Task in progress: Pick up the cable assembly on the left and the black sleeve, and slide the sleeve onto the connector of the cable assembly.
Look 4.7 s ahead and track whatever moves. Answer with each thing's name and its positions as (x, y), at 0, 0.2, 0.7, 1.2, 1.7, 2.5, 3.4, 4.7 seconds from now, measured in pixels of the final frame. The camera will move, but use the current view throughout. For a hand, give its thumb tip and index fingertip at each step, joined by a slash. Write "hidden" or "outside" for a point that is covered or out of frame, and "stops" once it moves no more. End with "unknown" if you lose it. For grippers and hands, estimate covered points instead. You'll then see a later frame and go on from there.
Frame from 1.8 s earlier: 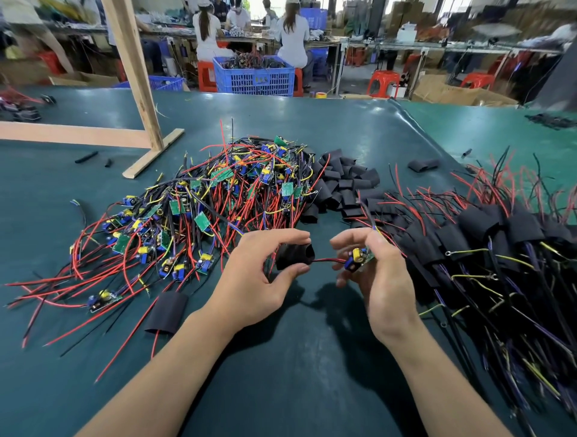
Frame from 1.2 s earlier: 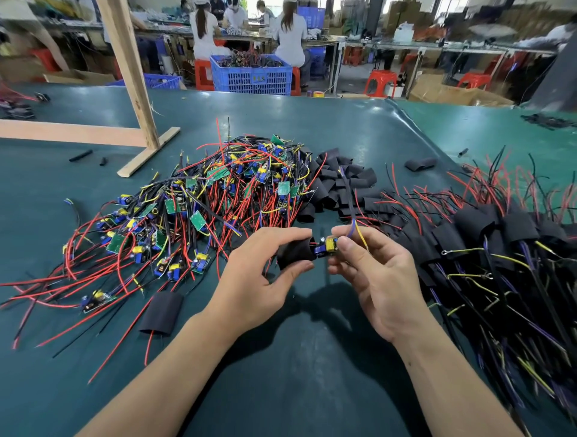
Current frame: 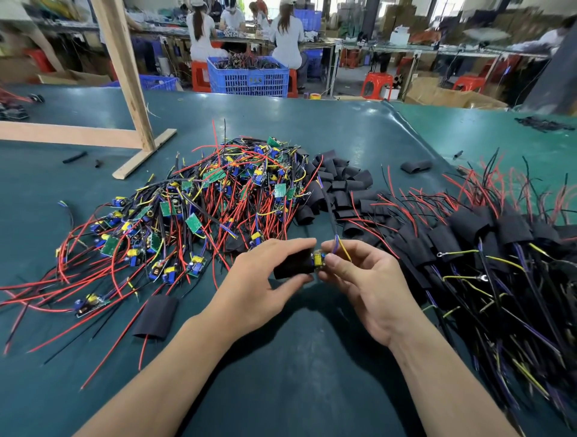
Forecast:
cable assembly with circuit board: (317, 259) (318, 259) (322, 253) (316, 265) (314, 261) (325, 264) (327, 255) (448, 216)
black sleeve: (294, 263) (293, 265) (296, 258) (291, 266) (295, 261) (311, 272) (306, 261) (441, 203)
left hand: (309, 278)/(312, 238) (308, 271)/(313, 236) (310, 272)/(302, 241) (315, 280)/(309, 247) (341, 295)/(318, 225) (347, 309)/(337, 240) (317, 278)/(309, 242) (300, 249)/(298, 224)
right hand: (325, 260)/(323, 249) (320, 263)/(323, 249) (327, 261)/(332, 252) (319, 270)/(323, 262) (316, 272)/(322, 262) (315, 276)/(317, 268) (327, 252)/(323, 246) (429, 219)/(422, 225)

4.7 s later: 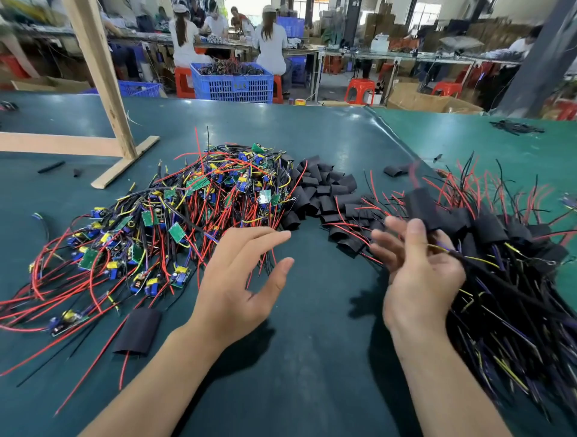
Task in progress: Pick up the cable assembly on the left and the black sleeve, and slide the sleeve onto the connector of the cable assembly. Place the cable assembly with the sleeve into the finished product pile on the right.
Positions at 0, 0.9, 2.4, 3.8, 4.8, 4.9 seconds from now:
cable assembly with circuit board: (427, 219) (476, 242) (476, 242) (476, 242) hidden hidden
black sleeve: (421, 207) (472, 231) (472, 231) (472, 231) hidden hidden
cable assembly with circuit board: (177, 232) (177, 232) (174, 225) (350, 230) (409, 227) (408, 226)
left hand: (285, 256)/(283, 231) (263, 246)/(257, 234) (197, 216)/(159, 221) (265, 242)/(267, 238) (334, 228)/(330, 226) (331, 227)/(328, 228)
right hand: (411, 222)/(403, 229) (429, 222)/(398, 239) (357, 227)/(338, 257) (354, 230)/(355, 219) (415, 229)/(423, 225) (415, 229)/(422, 225)

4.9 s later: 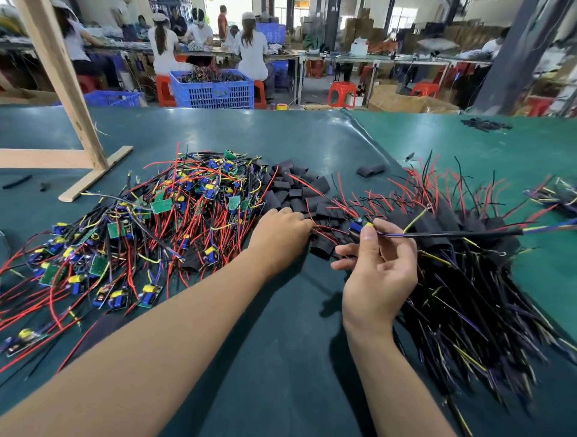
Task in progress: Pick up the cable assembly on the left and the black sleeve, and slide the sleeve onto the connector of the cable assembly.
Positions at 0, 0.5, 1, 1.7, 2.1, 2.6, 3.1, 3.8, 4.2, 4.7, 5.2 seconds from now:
cable assembly with circuit board: (361, 226) (349, 231) (349, 234) (333, 246) (342, 248) (326, 248) (283, 259) (280, 257) (268, 256) (275, 247) (278, 245)
black sleeve: hidden (279, 269) (236, 260) (220, 240) (219, 238) (237, 252) (261, 267) (258, 264) (253, 265) (255, 252) (259, 250)
left hand: (301, 230)/(299, 231) (257, 284)/(254, 279) (245, 269)/(245, 246) (229, 251)/(216, 224) (228, 248)/(215, 222) (242, 263)/(231, 232) (266, 280)/(265, 248) (262, 273)/(264, 248) (265, 273)/(264, 245) (260, 266)/(247, 232) (259, 261)/(252, 248)
right hand: (374, 228)/(378, 224) (365, 229)/(369, 221) (339, 228)/(344, 220) (335, 237)/(333, 235) (343, 241)/(340, 237) (326, 240)/(324, 240) (290, 244)/(290, 246) (279, 260)/(276, 257) (270, 253)/(259, 262) (284, 243)/(271, 246) (285, 249)/(285, 249)

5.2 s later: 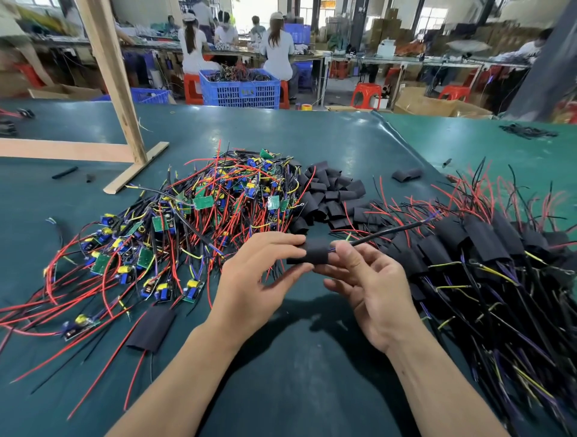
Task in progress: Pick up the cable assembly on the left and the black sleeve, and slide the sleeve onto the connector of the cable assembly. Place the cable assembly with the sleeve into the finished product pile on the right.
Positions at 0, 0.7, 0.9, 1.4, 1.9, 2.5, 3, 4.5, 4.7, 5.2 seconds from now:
cable assembly with circuit board: (332, 249) (486, 206) (492, 230) stops
black sleeve: (309, 252) (480, 189) (493, 218) stops
cable assembly with circuit board: hidden hidden hidden (250, 187) (251, 187) (257, 194) (228, 198) (371, 261) (364, 263) (378, 257)
black sleeve: hidden hidden hidden hidden hidden hidden (298, 228) (305, 224) (287, 281) (292, 287)
left hand: (305, 263)/(299, 250) (296, 255)/(294, 256) (288, 253)/(287, 256) (282, 256)/(284, 258) (276, 204)/(272, 211) (254, 197)/(254, 198) (228, 211)/(237, 196) (309, 229)/(308, 217) (288, 286)/(291, 263) (292, 293)/(294, 277)
right hand: (335, 252)/(334, 253) (457, 203)/(465, 207) (474, 210)/(474, 212) (402, 223)/(396, 227) (343, 252)/(336, 267) (340, 252)/(333, 269) (335, 252)/(327, 271) (378, 249)/(383, 246) (371, 249)/(375, 243) (361, 251)/(375, 239)

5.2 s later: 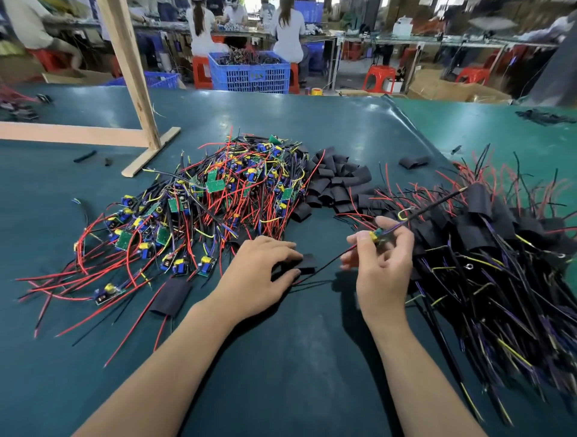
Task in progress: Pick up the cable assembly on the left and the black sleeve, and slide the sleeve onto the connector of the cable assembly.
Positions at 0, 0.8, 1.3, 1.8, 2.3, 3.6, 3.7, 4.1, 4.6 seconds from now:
cable assembly with circuit board: (376, 236) (410, 237) (425, 244) (411, 241) (344, 237) (320, 247) stops
black sleeve: (298, 265) (288, 250) (289, 252) (286, 244) (298, 258) (300, 253) (302, 253) (297, 245) (300, 248)
left hand: (297, 270)/(300, 256) (286, 261)/(286, 234) (286, 263)/(286, 236) (285, 257)/(285, 227) (296, 268)/(298, 240) (300, 264)/(299, 238) (302, 264)/(300, 238) (300, 254)/(295, 228) (303, 259)/(299, 230)
right hand: (363, 232)/(376, 221) (403, 230)/(418, 218) (413, 232)/(426, 223) (399, 232)/(410, 223) (356, 224)/(347, 227) (328, 239)/(327, 242) (326, 240)/(325, 243) (333, 230)/(310, 232) (325, 238)/(308, 232)

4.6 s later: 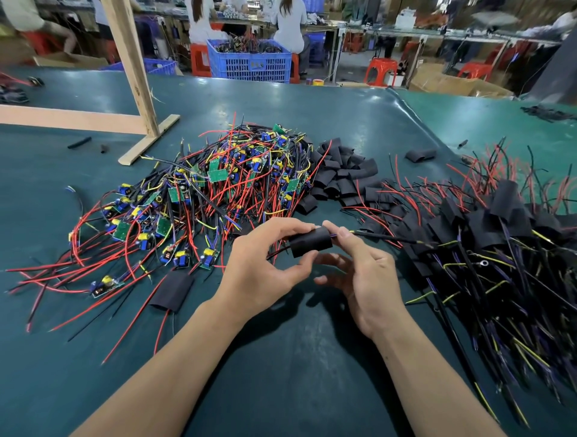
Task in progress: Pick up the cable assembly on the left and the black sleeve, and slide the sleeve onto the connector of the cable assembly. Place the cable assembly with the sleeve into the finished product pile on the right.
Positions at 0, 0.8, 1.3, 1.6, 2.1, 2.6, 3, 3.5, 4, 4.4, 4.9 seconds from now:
cable assembly with circuit board: (332, 236) (327, 240) (421, 238) (425, 253) hidden hidden hidden hidden hidden hidden hidden
black sleeve: (310, 241) (307, 244) (411, 224) (419, 241) hidden hidden hidden hidden hidden hidden hidden
cable assembly with circuit board: hidden hidden hidden hidden hidden hidden hidden hidden hidden (245, 151) (217, 124)
left hand: (312, 252)/(309, 222) (308, 251)/(312, 233) (312, 246)/(303, 257) (315, 247)/(306, 258) (307, 245)/(301, 256) (310, 249)/(307, 258) (331, 217)/(330, 212) (340, 198)/(334, 190) (341, 208)/(329, 192) (256, 174)/(250, 159) (211, 108)/(212, 116)
right hand: (335, 231)/(317, 224) (315, 246)/(314, 249) (408, 235)/(402, 239) (389, 239)/(369, 247) (383, 240)/(379, 238) (322, 251)/(314, 260) (344, 238)/(334, 240) (336, 238)/(329, 246) (342, 236)/(333, 242) stops

